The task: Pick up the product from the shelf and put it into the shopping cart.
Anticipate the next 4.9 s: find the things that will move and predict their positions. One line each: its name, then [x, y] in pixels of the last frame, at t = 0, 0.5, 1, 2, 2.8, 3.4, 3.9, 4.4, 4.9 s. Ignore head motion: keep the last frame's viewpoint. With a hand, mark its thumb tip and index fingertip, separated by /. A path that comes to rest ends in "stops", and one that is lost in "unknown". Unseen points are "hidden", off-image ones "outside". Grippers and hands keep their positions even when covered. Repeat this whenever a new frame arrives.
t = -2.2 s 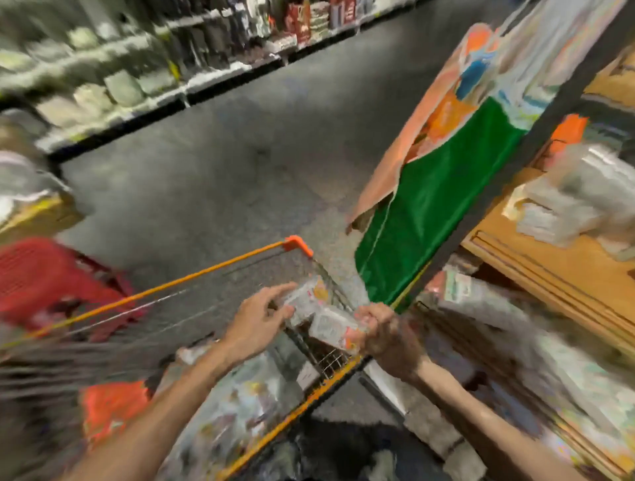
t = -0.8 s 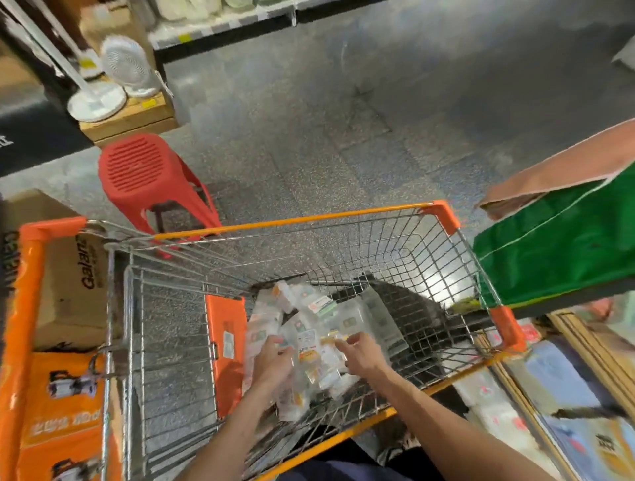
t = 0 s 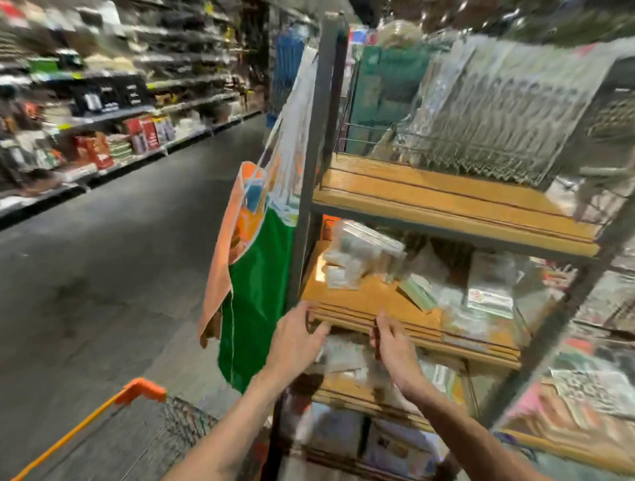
small clear plastic box: [337, 278] [363, 258] [370, 254] outside hidden hidden hidden hidden hidden
small clear plastic box: [354, 272] [362, 264] [364, 261] outside hidden hidden hidden hidden hidden
long clear pack with green label: [425, 281] [425, 281] [425, 281] [425, 281] [425, 281] [425, 281] [425, 281] [414, 282] [408, 281]
left hand: [328, 326]/[321, 310] [345, 288]/[333, 268] [351, 284]/[343, 265] outside outside [242, 368]/[236, 353] [411, 306]/[397, 294] [430, 283]/[420, 287] [416, 277]/[409, 272]
right hand: [379, 310]/[368, 327] [356, 273]/[362, 252] [355, 273]/[359, 250] outside outside [245, 382]/[266, 355] [463, 320]/[484, 314] [452, 315]/[483, 308] [456, 311]/[493, 300]

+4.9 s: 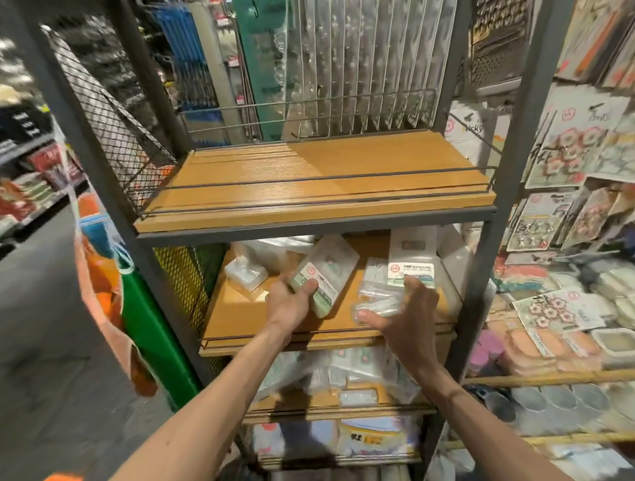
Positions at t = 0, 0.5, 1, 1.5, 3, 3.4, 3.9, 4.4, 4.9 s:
long clear pack with green label: [325, 273] [213, 355] outside outside hidden hidden hidden hidden outside
small clear plastic box: [378, 308] [282, 340] outside outside hidden hidden hidden hidden hidden
small clear plastic box: hidden [367, 329] [367, 329] [367, 329] [367, 329] [367, 329] [375, 308] [218, 374] outside
long clear pack with green label: [412, 258] [412, 258] [412, 258] [412, 258] [412, 258] [412, 258] [406, 258] [306, 335] outside
left hand: [313, 280]/[302, 277] [150, 406]/[142, 386] outside outside [291, 388]/[277, 349] [371, 309]/[356, 300] [373, 310]/[364, 297] [242, 359]/[221, 346] outside
right hand: [359, 311]/[403, 281] [229, 358]/[255, 353] outside outside [354, 350]/[373, 339] [396, 275]/[429, 262] [395, 261]/[421, 255] [310, 356]/[334, 332] outside

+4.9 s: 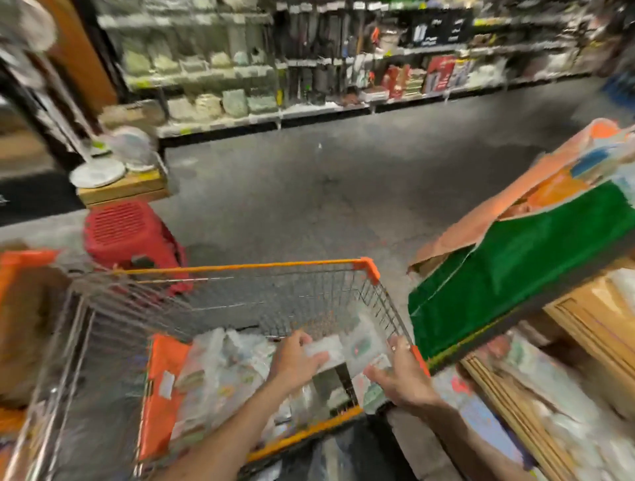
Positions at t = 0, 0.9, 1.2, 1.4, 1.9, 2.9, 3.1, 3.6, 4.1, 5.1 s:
small clear plastic box: [324, 352] [261, 394] [268, 396] hidden hidden hidden hidden hidden hidden hidden
long clear pack with green label: [366, 352] [285, 373] stops
small clear plastic box: outside outside outside outside outside outside outside [593, 339] [266, 362] hidden
small clear plastic box: outside outside outside outside outside outside outside outside [302, 352] [248, 378]
left hand: [328, 352]/[311, 342] [266, 375]/[239, 379] [263, 370]/[240, 377] [267, 357]/[250, 355] [467, 339]/[461, 311] outside outside outside/[619, 334] [287, 371]/[281, 356] [186, 397]/[183, 392]
right hand: [364, 369]/[382, 346] [289, 394]/[301, 365] [296, 385]/[306, 360] [299, 364]/[314, 348] [484, 365]/[495, 361] outside outside outside [298, 371]/[303, 352] [214, 410]/[220, 389]

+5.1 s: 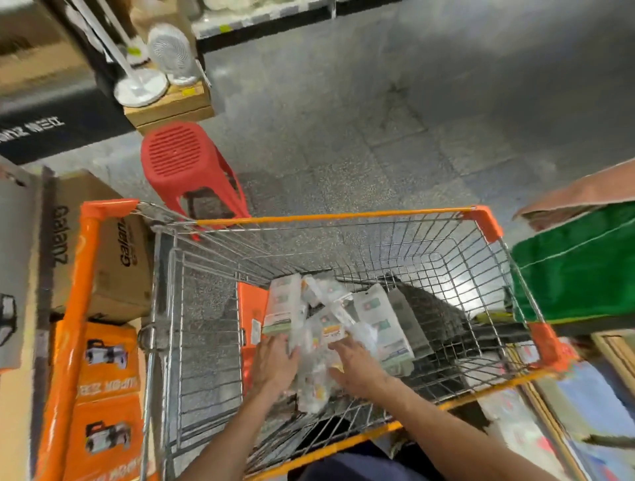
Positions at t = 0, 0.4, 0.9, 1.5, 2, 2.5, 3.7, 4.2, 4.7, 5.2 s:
small clear plastic box: outside outside outside outside outside [610, 304] hidden hidden hidden hidden
long clear pack with green label: outside outside outside outside outside outside [334, 290] stops
left hand: [298, 344]/[293, 336] [583, 317]/[579, 300] outside outside outside outside [339, 302]/[332, 298] [555, 305]/[553, 280] outside outside
right hand: [329, 363]/[330, 339] [582, 355]/[594, 343] outside outside outside outside [382, 320]/[390, 298] [623, 346]/outside outside outside

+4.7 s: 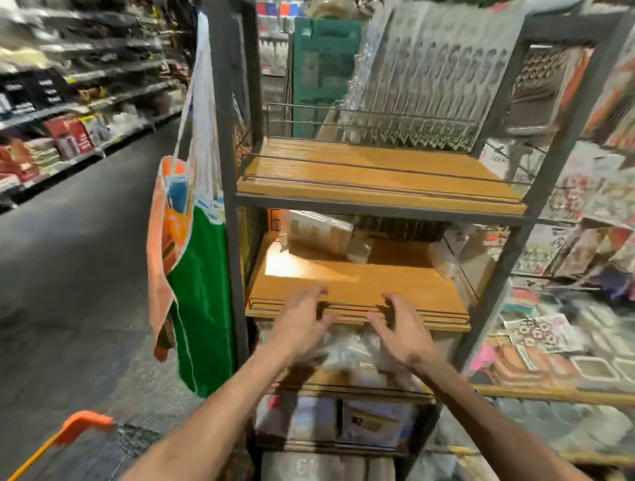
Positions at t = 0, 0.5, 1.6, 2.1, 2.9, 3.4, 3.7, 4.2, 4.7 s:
long clear pack with green label: [317, 234] [318, 239] [246, 311] outside outside outside stops
small clear box with orange label: [359, 249] [359, 249] [299, 309] outside outside outside hidden hidden hidden
left hand: [336, 312]/[328, 290] [344, 256]/[336, 248] [245, 312]/[229, 298] outside outside outside outside [373, 314]/[369, 306] [423, 270]/[418, 263]
right hand: [368, 313]/[380, 292] [353, 270]/[358, 257] [299, 323]/[306, 303] outside outside outside outside [391, 321]/[408, 302] [447, 259]/[445, 275]

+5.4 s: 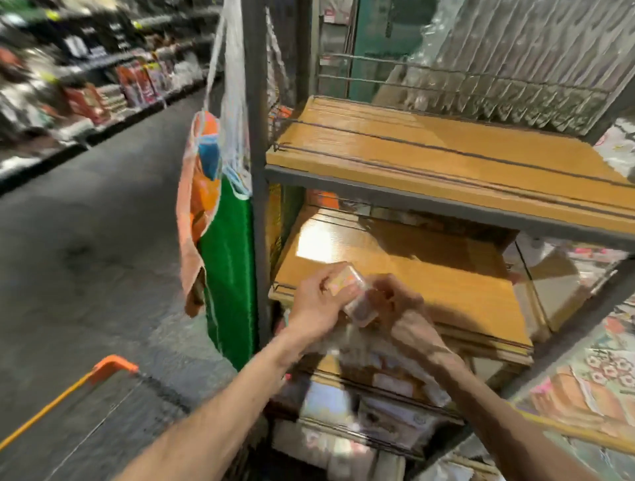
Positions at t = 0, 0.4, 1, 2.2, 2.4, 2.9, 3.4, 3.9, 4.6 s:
small clear box with orange label: [352, 295] outside outside hidden hidden hidden hidden hidden hidden
long clear pack with green label: [301, 340] [301, 340] [301, 340] [301, 340] [301, 340] [307, 340] [302, 354] outside outside
long clear pack with green label: [396, 355] [396, 355] [396, 355] [396, 355] [396, 355] [400, 360] [401, 364] [289, 429] outside
left hand: [355, 292]/[348, 273] outside/[83, 462] outside [268, 406]/[263, 405] [300, 364]/[303, 375] [309, 339]/[318, 350] [292, 357]/[297, 362] outside outside
right hand: [365, 292]/[363, 288] [111, 470]/[109, 466] outside [342, 415]/[336, 419] [380, 374]/[375, 380] [399, 350]/[380, 362] [403, 362]/[397, 375] [292, 470]/outside outside

